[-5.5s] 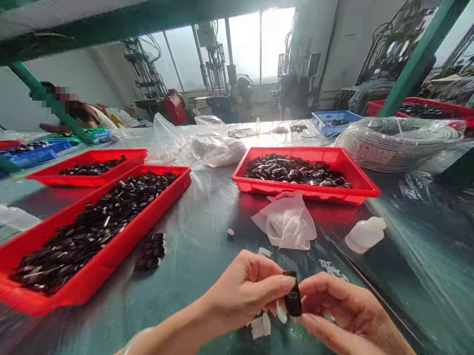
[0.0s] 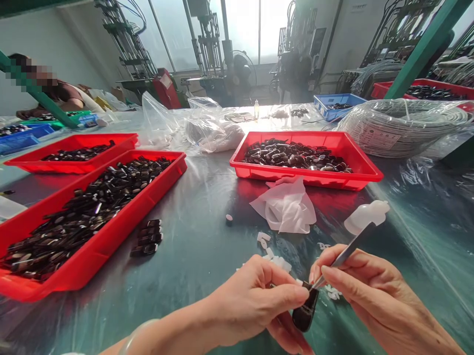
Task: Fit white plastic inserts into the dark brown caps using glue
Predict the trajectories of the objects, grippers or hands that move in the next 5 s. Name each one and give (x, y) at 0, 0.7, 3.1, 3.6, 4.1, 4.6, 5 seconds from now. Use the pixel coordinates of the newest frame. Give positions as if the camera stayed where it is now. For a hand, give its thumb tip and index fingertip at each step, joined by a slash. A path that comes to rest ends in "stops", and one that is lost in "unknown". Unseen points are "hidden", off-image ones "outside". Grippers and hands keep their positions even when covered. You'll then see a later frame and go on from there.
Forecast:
dark brown cap: (305, 308) (306, 311) (305, 309) (307, 311) (309, 299) (305, 295) (313, 308)
white plastic glue bottle: (366, 217) (366, 217) (366, 217) (366, 217) (366, 217) (354, 219) (347, 265)
left hand: (317, 291)/(304, 325) (317, 295)/(307, 326) (318, 333)/(336, 331) (323, 330)/(331, 331) (327, 318)/(326, 329) (317, 317)/(320, 316) (323, 330)/(331, 331)
right hand: (325, 269)/(322, 273) (337, 264)/(332, 270) unknown

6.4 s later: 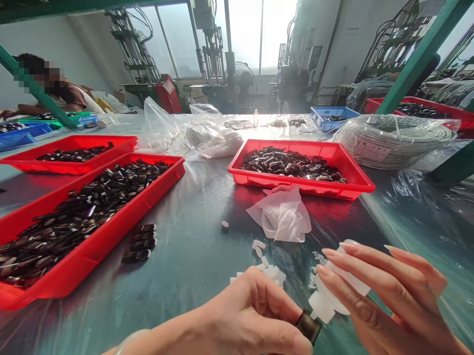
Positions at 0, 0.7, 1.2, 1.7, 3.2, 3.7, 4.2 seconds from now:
dark brown cap: (308, 327) (311, 331) (309, 330) (307, 327) (281, 280) (263, 252) (275, 265)
white plastic glue bottle: (339, 288) (338, 289) (342, 292) (342, 290) (364, 224) (361, 227) (361, 227)
left hand: (319, 354)/outside outside outside (318, 353)/outside (297, 298)/(296, 294) (277, 260)/(277, 261) (288, 276)/(290, 279)
right hand: (350, 284)/(318, 274) (349, 296)/(321, 277) (347, 303)/(324, 280) (344, 287)/(320, 277) (348, 223)/(362, 211) (279, 312)/(270, 315) (291, 304)/(282, 307)

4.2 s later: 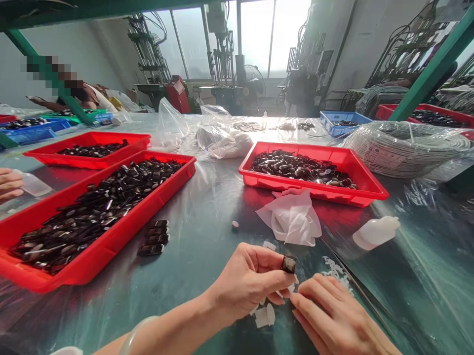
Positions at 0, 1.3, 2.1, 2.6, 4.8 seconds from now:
dark brown cap: (289, 265) (308, 309) (301, 284) (294, 279) (314, 312)
small white plastic insert: hidden (313, 297) (304, 273) (295, 259) (319, 302)
left hand: (303, 276)/(303, 280) (311, 332)/(308, 345) (311, 303)/(312, 314) (294, 258)/(307, 292) (305, 331)/(318, 352)
right hand: (303, 304)/(293, 307) (326, 313)/(312, 299) (338, 286)/(327, 276) (324, 278)/(326, 292) (328, 318)/(324, 306)

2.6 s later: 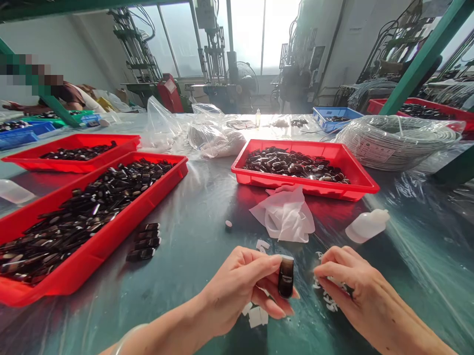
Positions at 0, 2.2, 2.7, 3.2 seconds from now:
dark brown cap: (286, 278) (306, 310) (303, 306) (300, 302)
small white plastic insert: (287, 257) (310, 301) (307, 297) (303, 293)
left hand: (285, 257)/(299, 291) (297, 330)/(311, 351) (302, 326)/(311, 344) (300, 322)/(308, 344)
right hand: (317, 275)/(319, 289) (319, 316)/(314, 305) unknown

